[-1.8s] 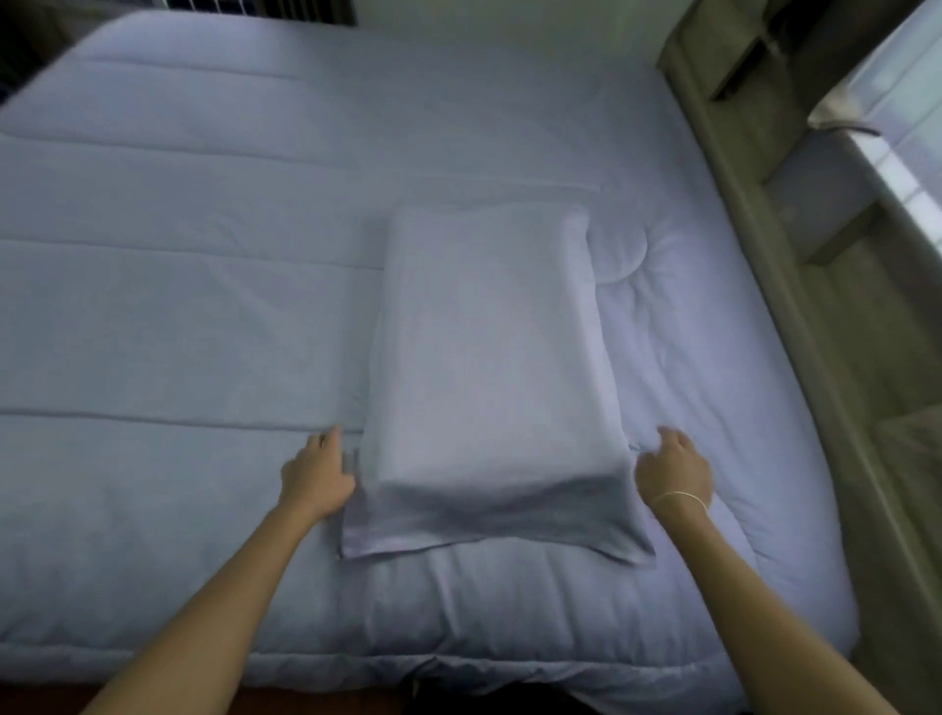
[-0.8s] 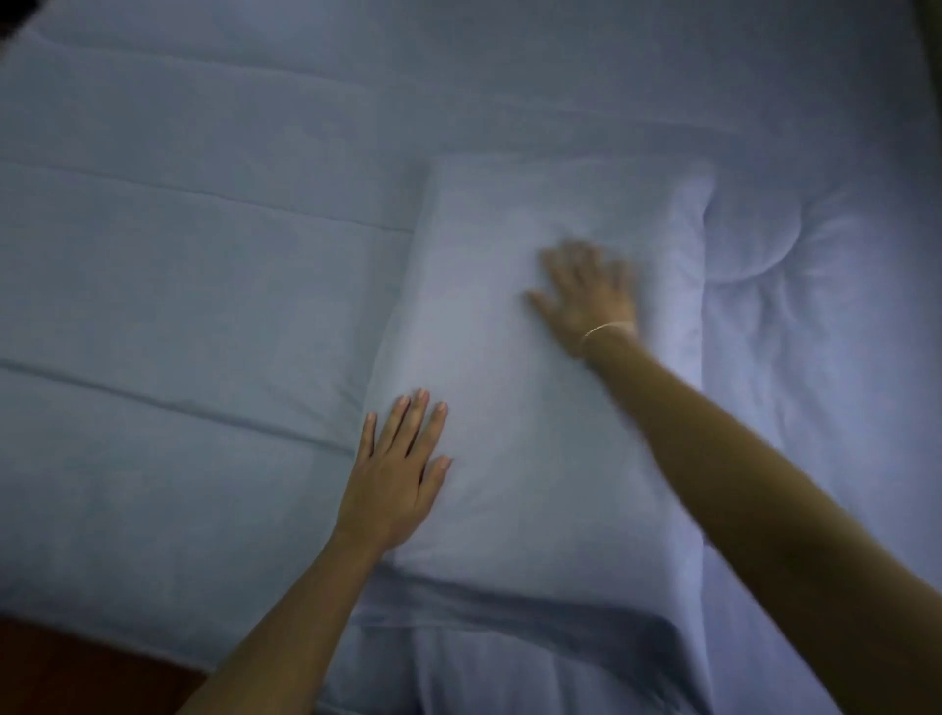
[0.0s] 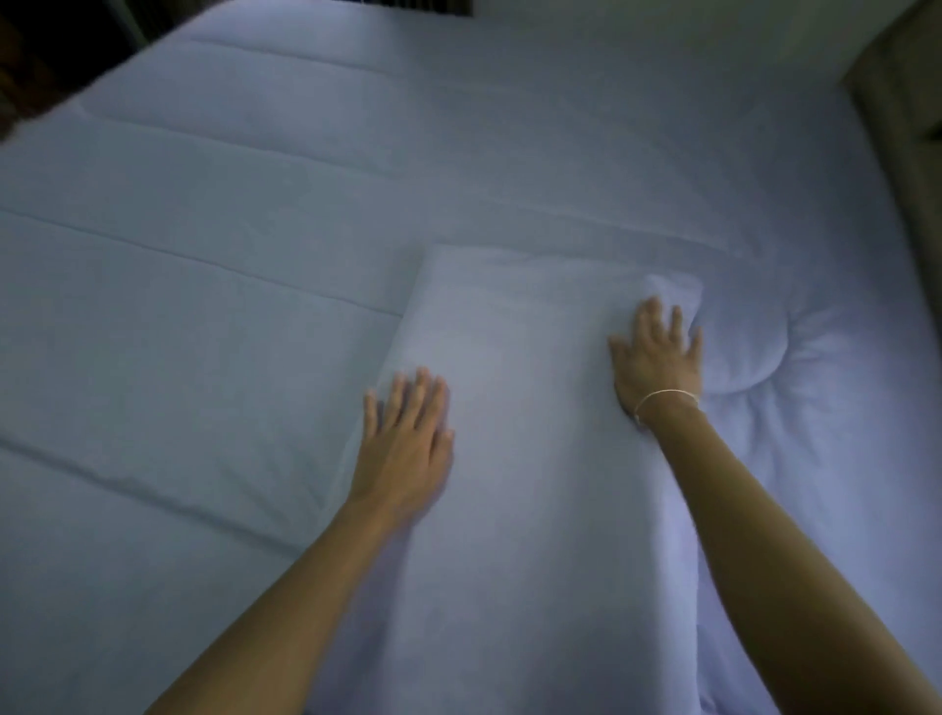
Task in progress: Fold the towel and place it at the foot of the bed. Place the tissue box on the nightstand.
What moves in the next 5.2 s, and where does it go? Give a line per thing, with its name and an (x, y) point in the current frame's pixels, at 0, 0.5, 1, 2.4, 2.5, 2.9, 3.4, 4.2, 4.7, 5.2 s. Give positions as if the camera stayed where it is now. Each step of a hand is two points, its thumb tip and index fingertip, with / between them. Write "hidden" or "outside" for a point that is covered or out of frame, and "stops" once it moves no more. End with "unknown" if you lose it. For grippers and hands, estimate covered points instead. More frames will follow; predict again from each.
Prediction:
lavender pillow: (537, 472) (537, 472) (537, 472) (504, 524) (499, 546) (483, 582) (502, 539) (534, 616) outside outside
left hand: (446, 434)/(435, 392) (475, 447)/(465, 403) (460, 493)/(439, 448) outside outside (348, 559)/(350, 505) (410, 518)/(387, 465) (392, 606)/(421, 540) outside/(797, 676) outside
right hand: (618, 342)/(645, 309) (624, 289)/(646, 268) (548, 506)/(580, 455) outside outside (663, 627)/(714, 592) (586, 537)/(665, 546) (677, 618)/(691, 619) outside outside

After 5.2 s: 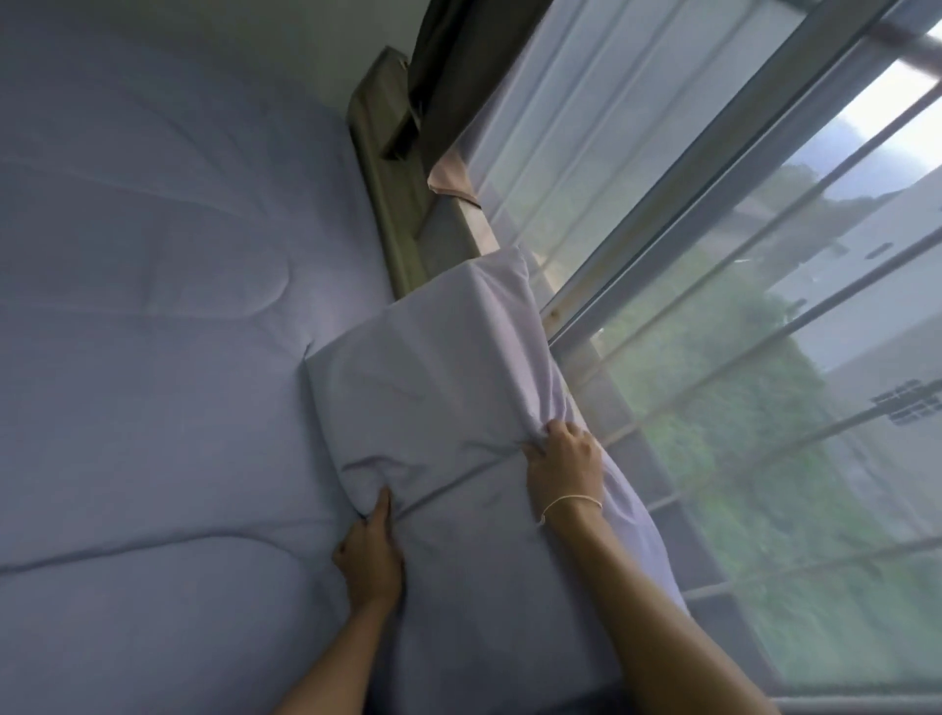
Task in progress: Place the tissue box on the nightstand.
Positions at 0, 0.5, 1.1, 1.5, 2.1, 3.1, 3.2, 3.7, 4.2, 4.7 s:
lavender pillow: (471, 479) (477, 502) (473, 482) (493, 490) (474, 478) stops
left hand: (382, 524)/(383, 486) (405, 640)/(387, 606) outside (372, 628)/(364, 628) (372, 497)/(367, 450) (457, 432)/(435, 397) (412, 477)/(395, 440) (390, 559)/(394, 505) (362, 634)/(392, 543) outside
right hand: (531, 450)/(546, 442) (531, 538)/(557, 465) outside/(545, 702) (498, 631)/(495, 581) outside (500, 626)/(515, 565) (427, 689)/(424, 641) outside outside outside

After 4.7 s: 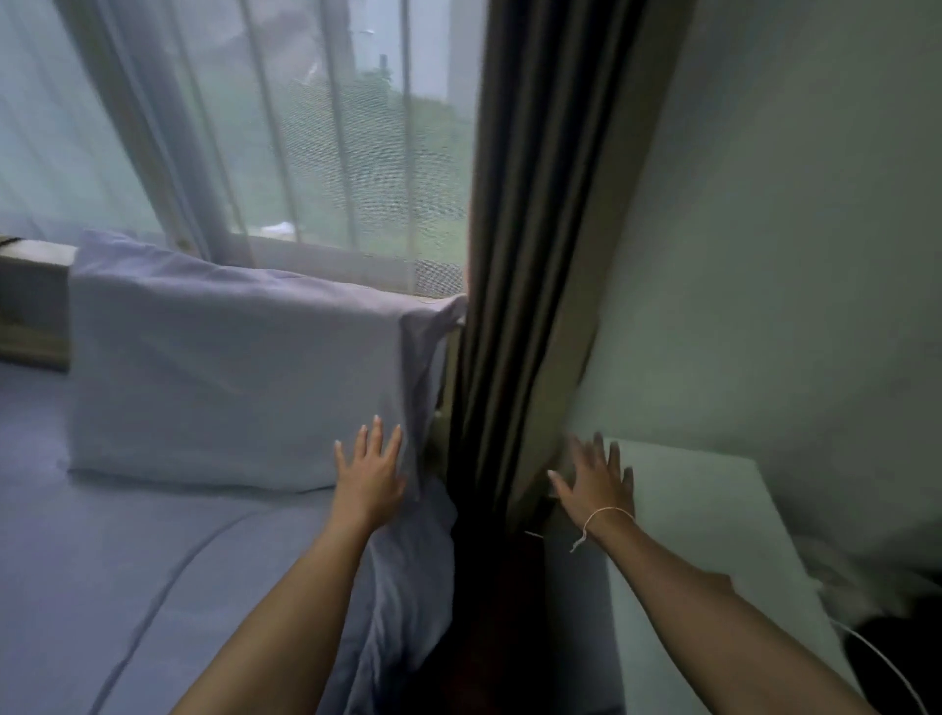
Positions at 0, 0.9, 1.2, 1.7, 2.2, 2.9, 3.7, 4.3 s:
small white square box with tan decoration: hidden (728, 641) (728, 641) (723, 643) (721, 651) (721, 629) (705, 625) (701, 626)
left hand: (404, 470)/(396, 423) (675, 575)/(669, 542) (722, 637)/(706, 594) (751, 681)/(730, 617) (763, 683)/(717, 628) (737, 598)/(705, 593) (716, 620)/(729, 604) (714, 619)/(724, 607)
right hand: (551, 469)/(574, 433) (855, 674)/(855, 644) (826, 665)/(824, 632) (791, 697)/(788, 650) (799, 693)/(788, 659) (809, 654)/(792, 632) (749, 586)/(745, 582) (716, 594)/(704, 559)

